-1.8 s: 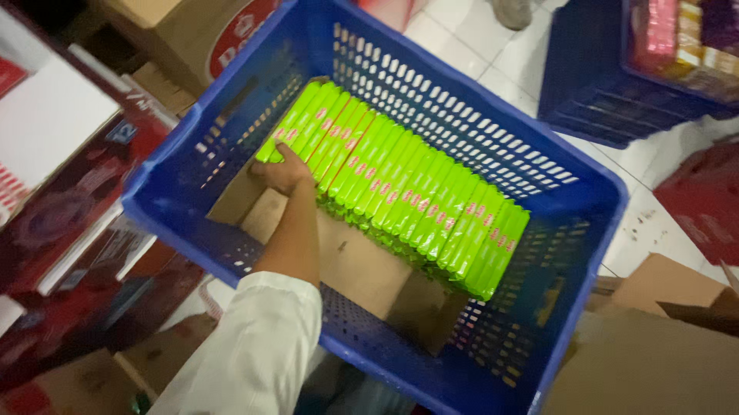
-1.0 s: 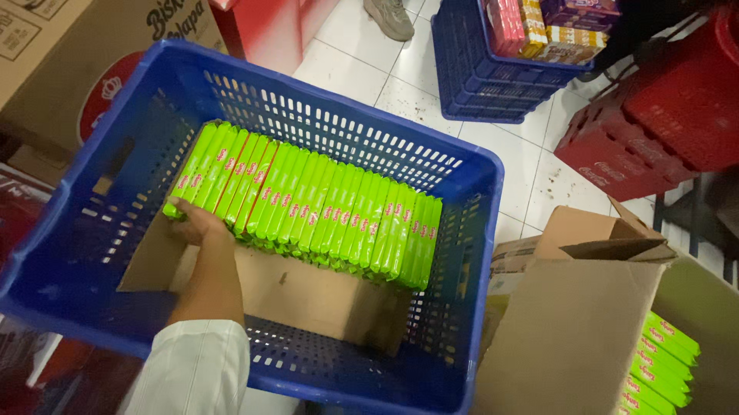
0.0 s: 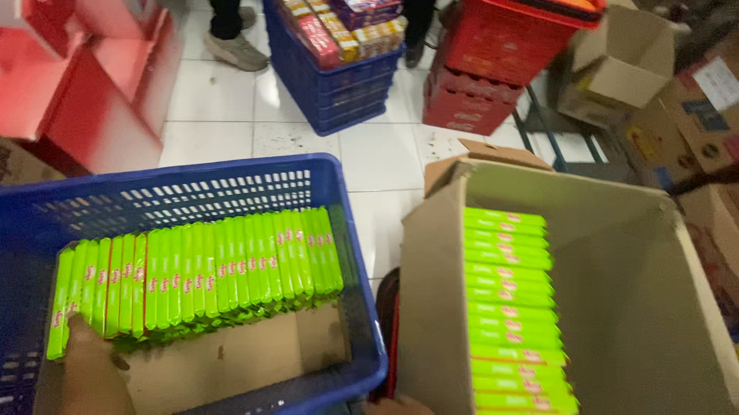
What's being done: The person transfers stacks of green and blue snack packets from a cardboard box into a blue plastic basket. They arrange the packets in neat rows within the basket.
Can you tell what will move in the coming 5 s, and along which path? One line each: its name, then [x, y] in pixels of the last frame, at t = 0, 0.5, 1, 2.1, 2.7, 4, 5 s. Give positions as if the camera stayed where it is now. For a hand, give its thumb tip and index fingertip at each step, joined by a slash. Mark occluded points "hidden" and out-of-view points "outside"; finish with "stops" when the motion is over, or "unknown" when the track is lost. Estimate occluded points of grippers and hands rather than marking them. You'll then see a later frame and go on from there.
lime green wafer packet: [505, 219] [505, 219] [505, 219] [483, 203] [444, 283] [304, 234] [332, 239]
left hand: [77, 299]/[98, 315] [330, 274]/[283, 258] [346, 278]/[327, 257] [359, 282]/[341, 260] [364, 330]/[351, 295] [313, 243]/[301, 244] [329, 219]/[318, 226]
right hand: outside/[358, 394] [558, 402]/[553, 379] [579, 291]/[581, 279] [511, 212]/[509, 201] [453, 275]/[457, 221] [378, 376]/[362, 332] [378, 378]/[365, 338]

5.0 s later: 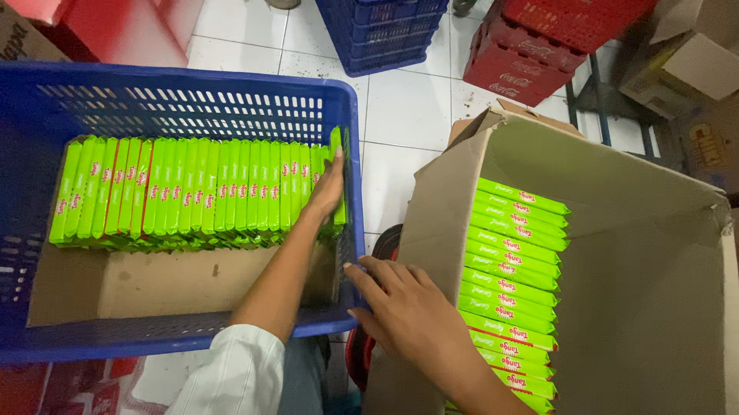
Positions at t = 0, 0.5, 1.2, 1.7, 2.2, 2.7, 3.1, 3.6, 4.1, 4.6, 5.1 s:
lime green wafer packet: [523, 197] [523, 197] [523, 197] [523, 197] [523, 197] [523, 197] [511, 181] [569, 194] [381, 241] [270, 197] [320, 170]
left hand: [338, 148]/[327, 158] [340, 149]/[329, 153] [335, 149]/[334, 149] [315, 147]/[330, 148] [344, 148]/[330, 146] [435, 222]/[440, 199] [443, 218]/[446, 197] [426, 214]/[434, 193] [362, 268]/[340, 217] [280, 205]/[261, 173] [323, 158]/[312, 155]
right hand: [354, 311]/[348, 271] [354, 309]/[349, 270] [355, 311]/[351, 273] [357, 312]/[351, 274] [430, 313]/[424, 289] [559, 213]/[567, 202] [540, 185]/[540, 186] [598, 208]/[608, 192] [419, 281]/[440, 255] [338, 325]/[333, 296] [318, 354]/[313, 318]

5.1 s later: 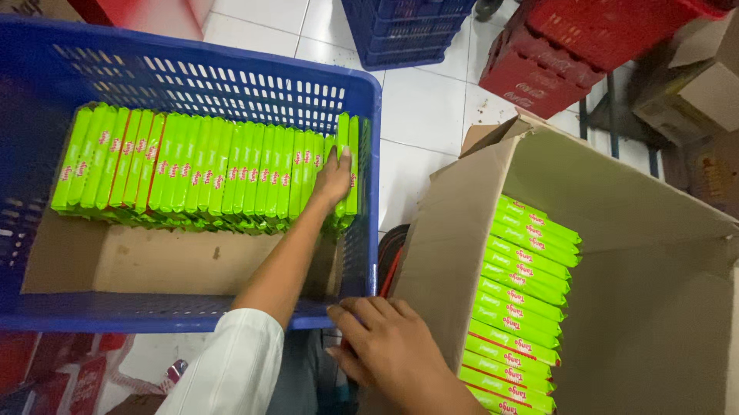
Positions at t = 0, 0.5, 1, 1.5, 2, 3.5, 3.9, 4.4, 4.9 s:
stack of lime green wafer packets: [537, 227] [537, 227] [537, 227] [537, 227] [528, 222] [253, 339] [256, 253] [301, 177] [321, 159]
left hand: [347, 150]/[334, 146] [344, 154]/[333, 149] [345, 163]/[327, 160] [353, 187]/[334, 175] [356, 181]/[337, 171] [252, 340]/[239, 275] [273, 227]/[245, 213] [323, 167]/[276, 149] [336, 150]/[303, 134]
right hand: [334, 350]/[332, 313] [330, 342]/[326, 317] [551, 297]/[554, 275] [556, 254]/[561, 237] [527, 241]/[548, 206] [280, 377]/[309, 315] [317, 364]/[325, 306] [332, 361]/[339, 314] [327, 375]/[329, 320]

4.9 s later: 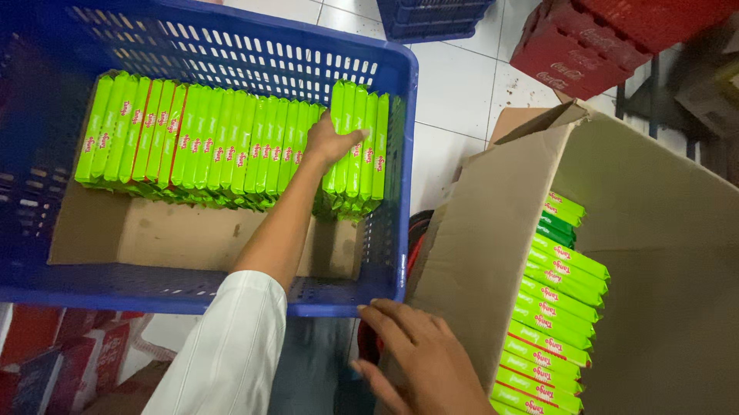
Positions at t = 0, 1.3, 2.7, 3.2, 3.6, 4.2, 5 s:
stack of lime green wafer packets: [566, 270] [566, 270] [557, 239] outside [388, 397] [224, 146] [309, 137]
left hand: [364, 128]/[329, 111] [379, 144]/[375, 116] [395, 208]/[388, 180] [401, 260]/[401, 226] outside/[376, 365] [249, 159]/[161, 117] [334, 134]/[288, 91]
right hand: [357, 365]/[361, 309] [423, 411]/[417, 386] [564, 278]/[592, 234] outside [431, 408]/outside [399, 342]/[395, 309] [387, 344]/[396, 311]

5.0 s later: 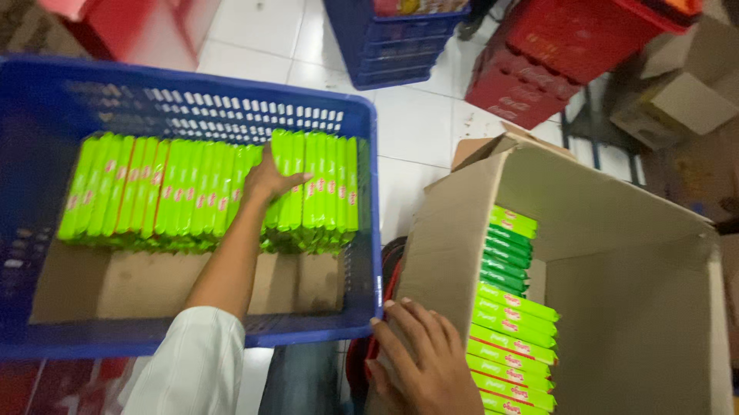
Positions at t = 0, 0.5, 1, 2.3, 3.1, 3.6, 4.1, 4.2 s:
stack of lime green wafer packets: [515, 314] [515, 314] [515, 314] [484, 296] [586, 284] [258, 306] [229, 253] [243, 229]
left hand: [309, 175]/[265, 140] [318, 176]/[289, 150] [320, 172]/[295, 150] [433, 275]/[409, 237] [426, 344]/[432, 312] [193, 366]/[208, 279] [255, 260]/[189, 206] [249, 237]/[190, 195]
right hand: [369, 358]/[373, 325] [468, 373]/[474, 337] [501, 300]/[510, 272] [486, 322]/[497, 269] [584, 299]/[627, 279] [241, 333]/[304, 261] [254, 338]/[247, 261] [279, 323]/[273, 261]

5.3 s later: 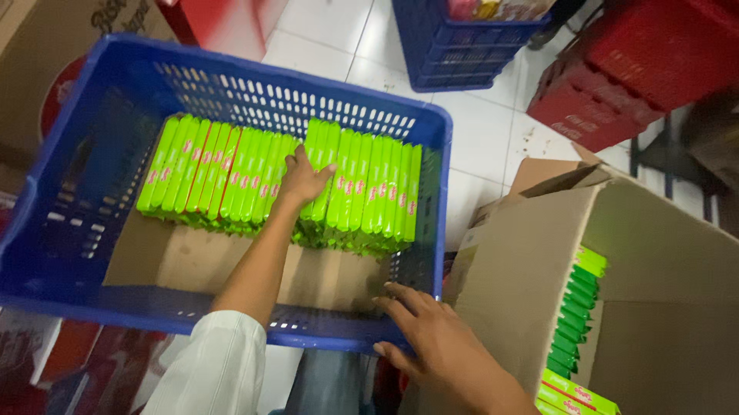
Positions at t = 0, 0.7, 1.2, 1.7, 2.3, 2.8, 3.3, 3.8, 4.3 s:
stack of red-edged green wafer packets: [577, 398] [577, 398] [577, 398] [577, 398] [550, 374] outside [421, 390] [288, 244] [269, 178]
left hand: [334, 163]/[299, 144] [361, 182]/[331, 154] [461, 251]/[438, 212] [473, 283]/[475, 252] [468, 280]/[471, 254] [497, 323]/[505, 290] outside/[345, 357] [266, 298]/[237, 242] [283, 195]/[238, 175]
right hand: [377, 345]/[376, 301] [524, 363]/[528, 326] outside/[632, 400] outside/[603, 371] [543, 409]/[557, 353] outside/[717, 414] [439, 398]/[485, 315] [343, 318]/[327, 262] [422, 315]/[419, 273]

